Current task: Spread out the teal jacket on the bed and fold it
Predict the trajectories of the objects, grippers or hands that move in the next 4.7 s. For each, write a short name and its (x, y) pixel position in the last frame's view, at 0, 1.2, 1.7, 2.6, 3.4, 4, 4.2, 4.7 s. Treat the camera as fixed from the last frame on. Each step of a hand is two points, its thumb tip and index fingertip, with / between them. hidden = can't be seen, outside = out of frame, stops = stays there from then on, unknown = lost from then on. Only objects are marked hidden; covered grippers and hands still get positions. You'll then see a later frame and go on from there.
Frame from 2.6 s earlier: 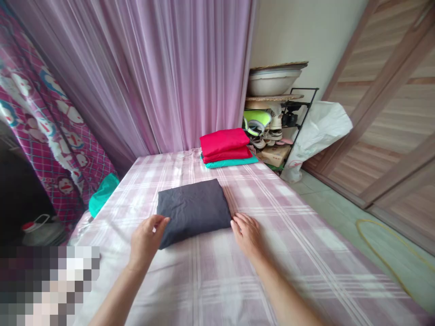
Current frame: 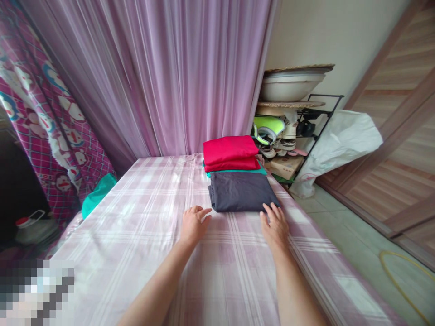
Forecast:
left hand: (207, 216)/(211, 211) (232, 190)/(229, 182) (244, 192)/(239, 182) (216, 233)/(220, 227) (190, 216)/(187, 208) (193, 214)/(190, 205) (186, 215)/(187, 210) (185, 226)/(185, 220)
right hand: (262, 212)/(262, 204) (271, 212)/(269, 204) (274, 212)/(274, 204) (279, 215)/(277, 209) (281, 209)/(279, 207) (282, 209)/(280, 206) (283, 212)/(280, 209) (281, 214)/(278, 210)

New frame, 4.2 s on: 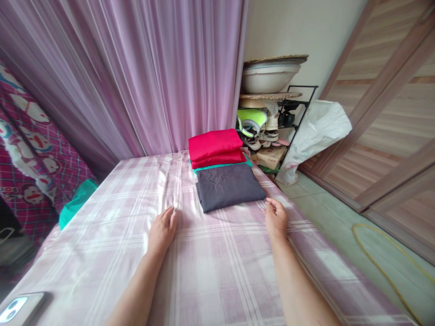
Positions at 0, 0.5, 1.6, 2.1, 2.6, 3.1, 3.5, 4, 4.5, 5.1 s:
dark gray jacket: (228, 187) (228, 187) (230, 183) (182, 221) (182, 227) (192, 243) (140, 112) (144, 168) stops
red jacket with white stripes: (215, 142) (215, 142) (215, 142) (215, 142) (215, 142) (215, 142) (215, 142) (215, 142) (215, 141) (209, 152)
left hand: (175, 214)/(176, 209) (173, 225)/(174, 219) (212, 201)/(214, 199) (133, 211)/(141, 207) (187, 210)/(182, 208) (173, 226)/(165, 231) (110, 67)/(109, 74) (153, 189)/(152, 191) (195, 157)/(193, 155) (185, 168)/(183, 172)
right hand: (268, 201)/(266, 199) (266, 203)/(264, 200) (266, 200)/(262, 197) (265, 201)/(261, 198) (264, 201)/(261, 199) (262, 201)/(259, 200) (260, 202)/(258, 201) stops

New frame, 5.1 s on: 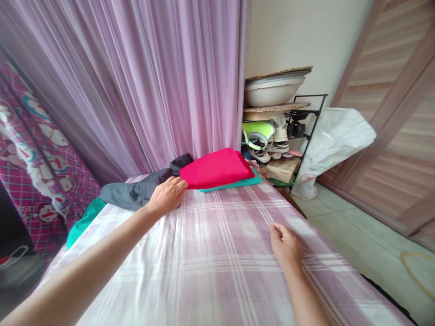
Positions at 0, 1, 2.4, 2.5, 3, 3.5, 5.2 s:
red jacket with white stripes: (212, 170) (198, 239) (117, 207) stops
red jacket with white collar: (221, 172) (221, 172) (221, 172) (221, 172) (222, 165) (209, 239) (144, 187)
left hand: (187, 189)/(185, 193) (180, 276)/(177, 286) (181, 191)/(181, 193) (192, 186)/(193, 186) (207, 176)/(206, 177) (188, 266)/(185, 274) unknown

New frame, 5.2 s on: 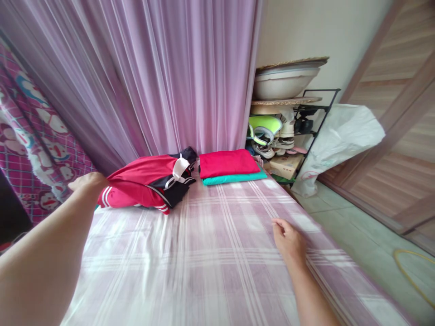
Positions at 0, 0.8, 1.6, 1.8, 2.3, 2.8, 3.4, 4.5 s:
red jacket with white collar: (228, 163) (229, 162) (219, 237) (221, 238) (220, 231) (157, 159) (160, 173) (160, 173)
teal jacket: (235, 178) (235, 178) (235, 178) (235, 178) (235, 178) (235, 178) (235, 178) (239, 223)
right hand: (275, 224)/(271, 221) (275, 224)/(270, 221) (276, 224)/(270, 219) (276, 223)/(270, 219) (277, 223)/(273, 219) (275, 223)/(271, 220) (274, 224)/(270, 220) (287, 218)/(283, 215)

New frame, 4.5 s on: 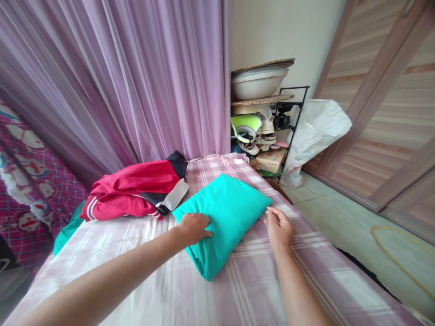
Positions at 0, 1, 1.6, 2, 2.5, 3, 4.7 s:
teal jacket: (222, 220) (222, 244) (136, 124) (128, 182) (134, 180) (130, 195) (195, 219)
left hand: (211, 232)/(205, 226) (223, 288)/(210, 293) (117, 162)/(120, 173) (153, 208)/(151, 215) (121, 185)/(114, 187) (172, 224)/(174, 227) (102, 277)/(99, 264)
right hand: (268, 210)/(266, 208) (271, 209)/(268, 208) (266, 212)/(264, 209) (263, 213)/(262, 211) (263, 213)/(262, 211) (263, 213)/(261, 211) (290, 218)/(291, 208)

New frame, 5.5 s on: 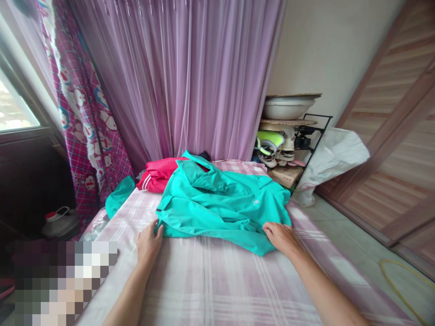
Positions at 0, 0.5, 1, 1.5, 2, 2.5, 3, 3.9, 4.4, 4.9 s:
red jacket with white stripes: (150, 183) (150, 183) (150, 183) (150, 183) (150, 183) (150, 183) (153, 183) (163, 176) stops
red jacket with white collar: (177, 187) (177, 187) (177, 187) (177, 187) (177, 187) (177, 187) (177, 182) (184, 175) stops
red jacket with white collar: (164, 167) (164, 167) (164, 167) (164, 167) (164, 167) (164, 167) (181, 165) (183, 161) stops
teal jacket: (221, 205) (222, 208) (219, 209) (221, 216) (233, 226) (232, 227) (232, 227) (232, 227) (232, 227) (228, 225)
left hand: (161, 226)/(159, 220) (161, 229)/(159, 223) (158, 231)/(153, 223) (156, 228)/(154, 223) (159, 233)/(163, 224) (159, 207)/(159, 201) (185, 187)/(193, 176) (189, 206)/(190, 206) (185, 248)/(184, 234) (194, 206)/(191, 204)
right hand: (265, 228)/(263, 231) (266, 222)/(264, 226) (213, 195)/(212, 180) (227, 191)/(225, 192) (259, 206)/(254, 201) (226, 209)/(229, 200) (227, 212)/(229, 201) (226, 208)/(229, 200) (281, 219)/(280, 213) (286, 232)/(284, 226)

